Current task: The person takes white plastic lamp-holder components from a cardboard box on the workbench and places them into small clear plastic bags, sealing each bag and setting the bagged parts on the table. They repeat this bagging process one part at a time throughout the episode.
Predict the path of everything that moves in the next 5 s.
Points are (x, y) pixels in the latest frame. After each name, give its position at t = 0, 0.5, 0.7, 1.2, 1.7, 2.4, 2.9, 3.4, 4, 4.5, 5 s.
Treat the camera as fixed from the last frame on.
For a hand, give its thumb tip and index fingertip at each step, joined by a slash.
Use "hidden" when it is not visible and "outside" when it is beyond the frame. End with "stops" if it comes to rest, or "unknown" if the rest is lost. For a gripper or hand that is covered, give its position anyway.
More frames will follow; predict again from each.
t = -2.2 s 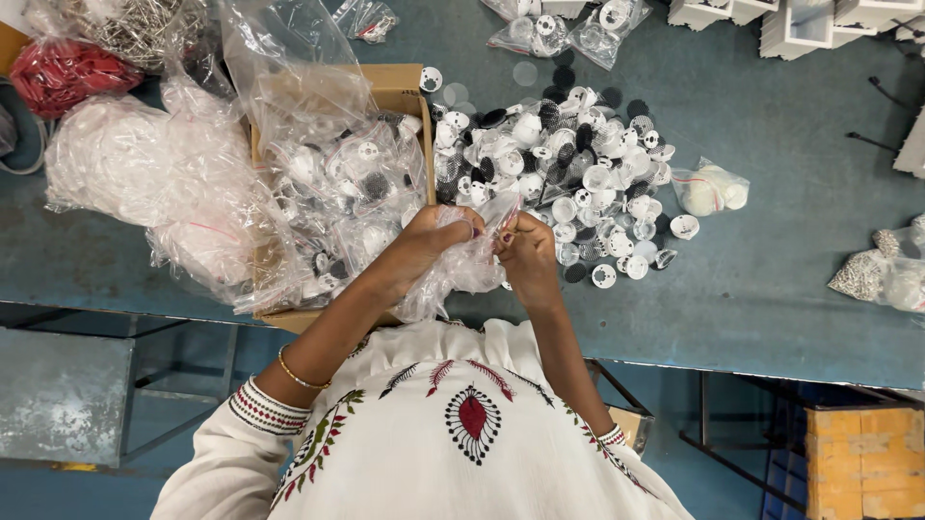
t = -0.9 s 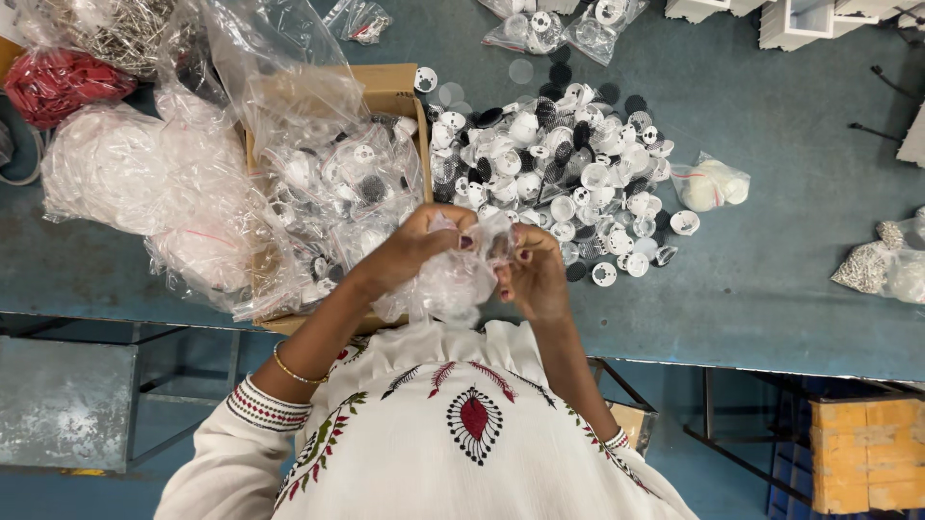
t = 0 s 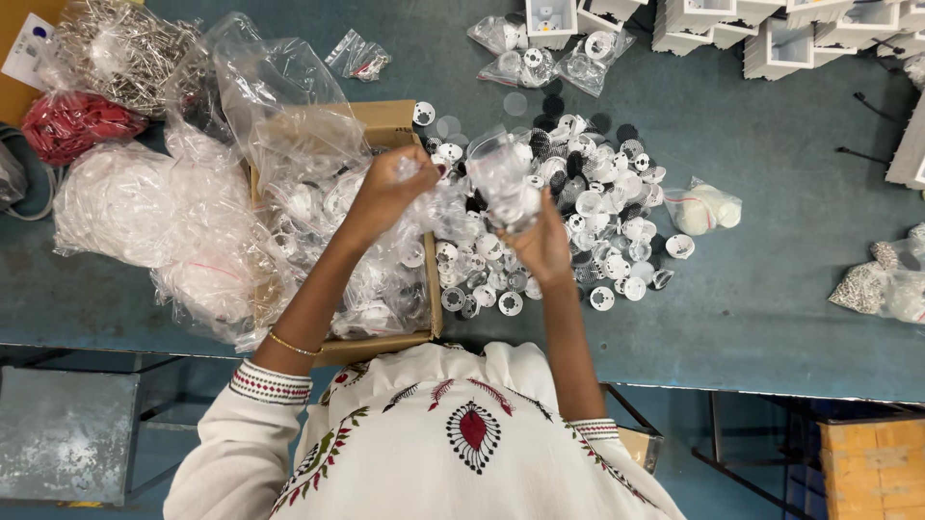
small zip bag of white parts: (502, 176) (510, 176) (511, 161) (535, 168) (534, 186) (545, 219) (541, 231) (528, 220) (534, 210) hidden hidden
bunch of crumpled empty clear bags: (434, 209) (472, 283) (485, 265) (489, 264) (492, 248) (463, 256) (470, 261) (456, 255) (461, 255) (462, 193) (418, 196)
left hand: (438, 177)/(429, 184) (497, 263)/(489, 211) (515, 234)/(498, 180) (523, 247)/(531, 198) (529, 227)/(515, 214) (496, 221)/(496, 208) (500, 235)/(501, 224) (466, 226)/(473, 215) (490, 225)/(483, 195) (461, 168)/(464, 159) (432, 162)/(444, 147)
right hand: (550, 191)/(518, 186) (521, 189)/(538, 173) (516, 166)/(533, 151) (542, 156)/(542, 145) (536, 187)/(541, 181) (566, 188)/(565, 180) (558, 251)/(559, 240) (555, 209)/(556, 202) (576, 198)/(573, 188) (528, 86)/(522, 62) (549, 17)/(548, 33)

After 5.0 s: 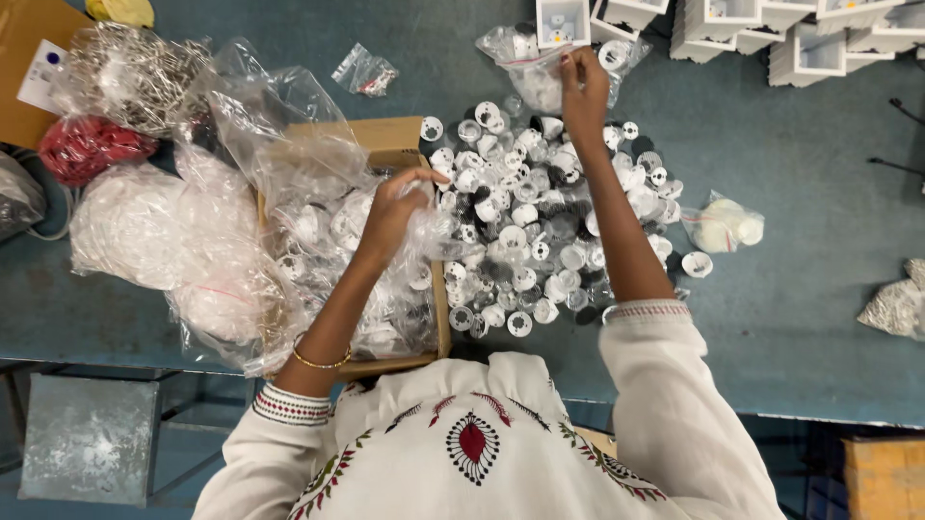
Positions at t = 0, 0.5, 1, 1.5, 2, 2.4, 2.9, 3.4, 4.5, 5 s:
small zip bag of white parts: (539, 79) (535, 271) (479, 319) (498, 287) (523, 240) (531, 228) (534, 210) (542, 193) hidden hidden
small zip bag of white parts: (619, 61) (619, 61) (619, 61) (619, 61) (619, 61) (619, 61) (619, 61) (619, 61) (593, 70) (546, 278)
bunch of crumpled empty clear bags: (422, 228) (473, 300) (443, 335) (459, 321) (463, 259) (459, 255) (457, 253) (487, 252) (395, 252) (482, 320)
left hand: (436, 194)/(448, 178) (504, 271)/(502, 263) (491, 309)/(489, 309) (477, 278)/(467, 283) (485, 213)/(487, 227) (477, 211)/(480, 220) (474, 216)/(471, 216) (519, 229)/(510, 167) (401, 218)/(418, 204) (518, 283)/(524, 261)
right hand: (558, 41)/(557, 56) (553, 256)/(553, 266) (501, 296)/(491, 306) (544, 298)/(540, 310) (575, 241)/(537, 232) (563, 224)/(553, 235) (576, 202)/(574, 225) (587, 193)/(581, 206) (599, 61)/(607, 46) (566, 272)/(560, 242)

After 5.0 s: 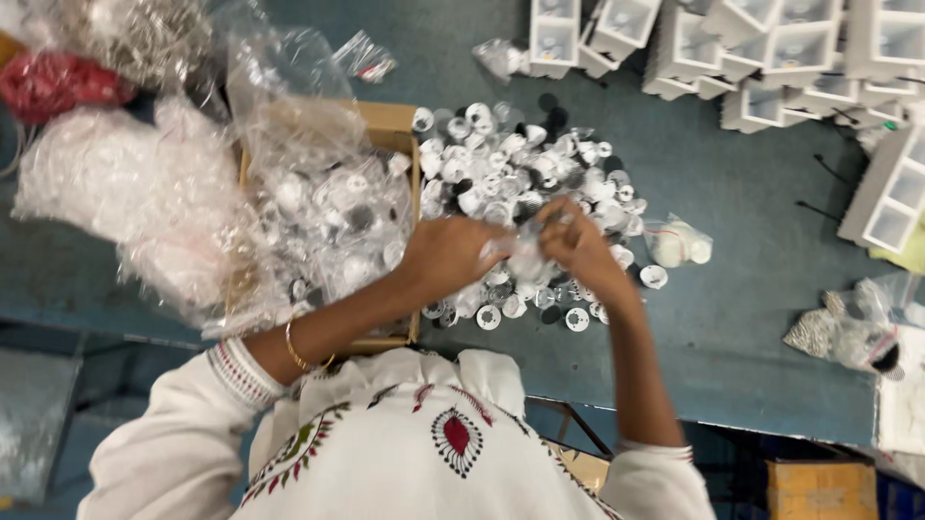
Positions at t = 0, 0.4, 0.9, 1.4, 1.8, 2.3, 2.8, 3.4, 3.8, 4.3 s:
small zip bag of white parts: (526, 257) (509, 303) (492, 319) (488, 323) (481, 327) (479, 325) (495, 252) (532, 222) (550, 200) (549, 198)
bunch of crumpled empty clear bags: (465, 286) (451, 326) (454, 341) (450, 338) (450, 341) (445, 354) (425, 302) (471, 224) (453, 212) (451, 216)
left hand: (504, 253)/(511, 233) (479, 304)/(483, 298) (495, 314)/(497, 314) (493, 295)/(491, 304) (499, 307)/(498, 293) (500, 317)/(507, 283) (457, 263)/(463, 226) (504, 184)/(504, 157) (485, 185)/(478, 166) (482, 191)/(478, 171)
right hand: (546, 251)/(543, 223) (527, 305)/(533, 288) (508, 305)/(504, 312) (517, 300)/(510, 312) (505, 299)/(498, 312) (500, 297)/(494, 306) (508, 291)/(517, 297) (571, 236)/(541, 218) (571, 191)/(556, 203) (573, 183)/(589, 198)

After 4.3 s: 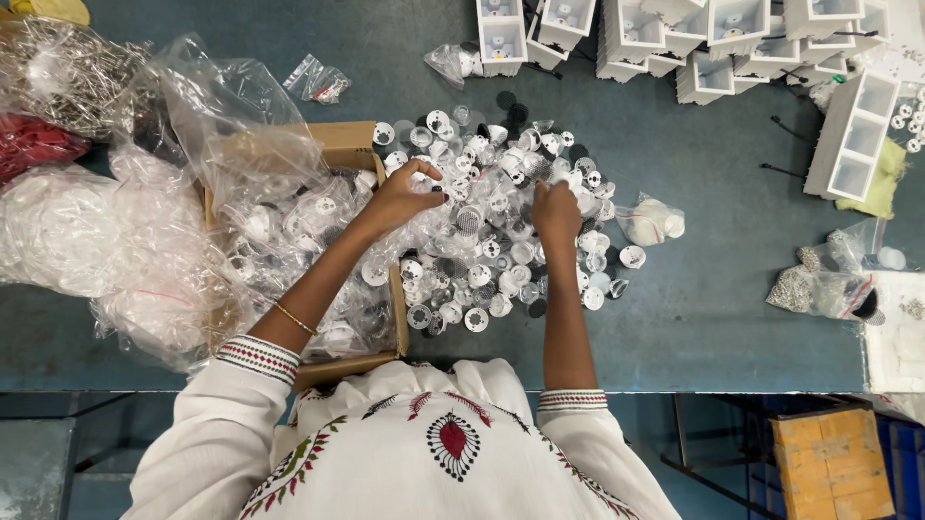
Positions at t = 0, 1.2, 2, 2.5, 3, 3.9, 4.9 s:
small zip bag of white parts: (515, 195) (523, 210) (453, 195) hidden hidden hidden hidden
small zip bag of white parts: (454, 61) (454, 61) (454, 61) (452, 59) (443, 151) (465, 275) (437, 311)
bunch of crumpled empty clear bags: (419, 227) (398, 239) (419, 246) (390, 247) (352, 236) (420, 310) (408, 324)
left hand: (446, 199)/(439, 179) (429, 211)/(428, 195) (450, 213)/(451, 187) (386, 232)/(381, 223) (368, 188)/(365, 165) (442, 298)/(448, 281) (444, 286)/(450, 295)
right hand: (536, 177)/(554, 190) (554, 204)/(552, 212) (479, 178)/(489, 179) (425, 44)/(437, 51) (461, 113)/(458, 136) (493, 282)/(493, 298) (468, 282)/(456, 292)

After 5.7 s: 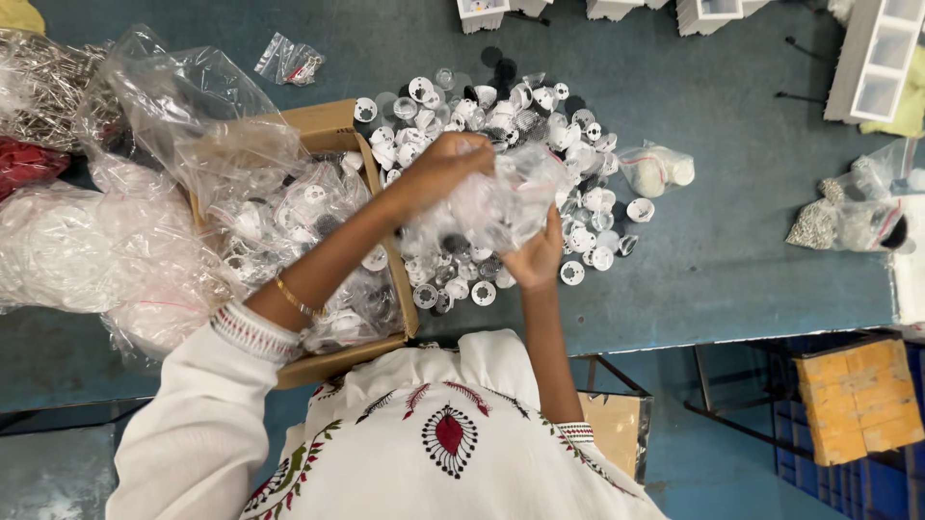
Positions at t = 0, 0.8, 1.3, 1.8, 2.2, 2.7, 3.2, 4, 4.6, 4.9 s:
small zip bag of white parts: (523, 188) (482, 149) (484, 136) (504, 145) (497, 119) (502, 152) (467, 182) hidden hidden hidden
bunch of crumpled empty clear bags: (460, 214) (448, 178) (432, 179) (434, 183) (430, 187) (425, 186) (414, 208) (277, 318) (209, 269) (197, 313)
large clear bag of pinkish zip bags: (162, 306) (162, 306) (162, 306) (162, 306) (162, 306) (162, 306) (162, 306) (162, 306) (144, 318) (126, 330)
left hand: (492, 157)/(491, 170) (473, 142)/(464, 145) (462, 138)/(462, 138) (462, 145)/(459, 147) (467, 149)/(463, 149) (453, 144)/(454, 145) (435, 162)/(444, 163) (211, 280)/(260, 242) (137, 314)/(124, 290) (21, 331)/(30, 318)
right hand: (547, 199)/(520, 188) (505, 142)/(499, 158) (522, 125)/(526, 146) (546, 126)/(547, 149) (558, 125)/(555, 149) (561, 144)/(565, 166) (536, 180)/(524, 180) (290, 354)/(210, 327) (180, 224)/(177, 236) (170, 289)/(164, 298)

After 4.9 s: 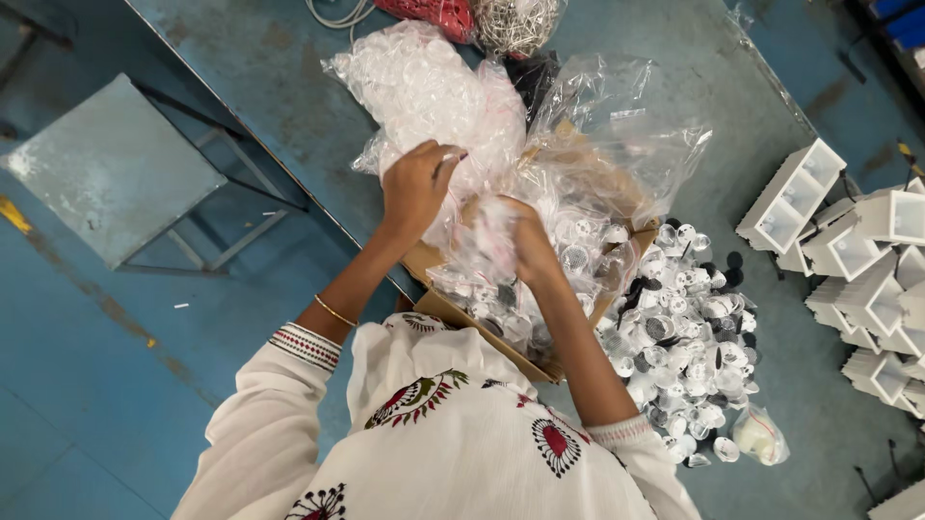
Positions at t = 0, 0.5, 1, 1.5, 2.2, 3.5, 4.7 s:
bunch of crumpled empty clear bags: (491, 235) (501, 207) hidden hidden hidden hidden hidden
large clear bag of pinkish zip bags: (441, 195) (446, 200) (428, 188) (423, 181) (425, 178) (423, 186) (423, 186)
small zip bag of white parts: hidden hidden hidden hidden hidden (640, 267) (674, 310)
left hand: (453, 157)/(460, 154) (448, 147)/(457, 137) (483, 195)/(500, 180) (485, 168)/(497, 154) (510, 205)/(526, 195) (602, 265)/(619, 219) (674, 283)/(670, 292)
right hand: (498, 206)/(487, 207) (509, 185)/(481, 171) (453, 164)/(440, 161) (448, 186)/(441, 182) (437, 195)/(434, 189) (665, 300)/(668, 296) (683, 340)/(679, 339)

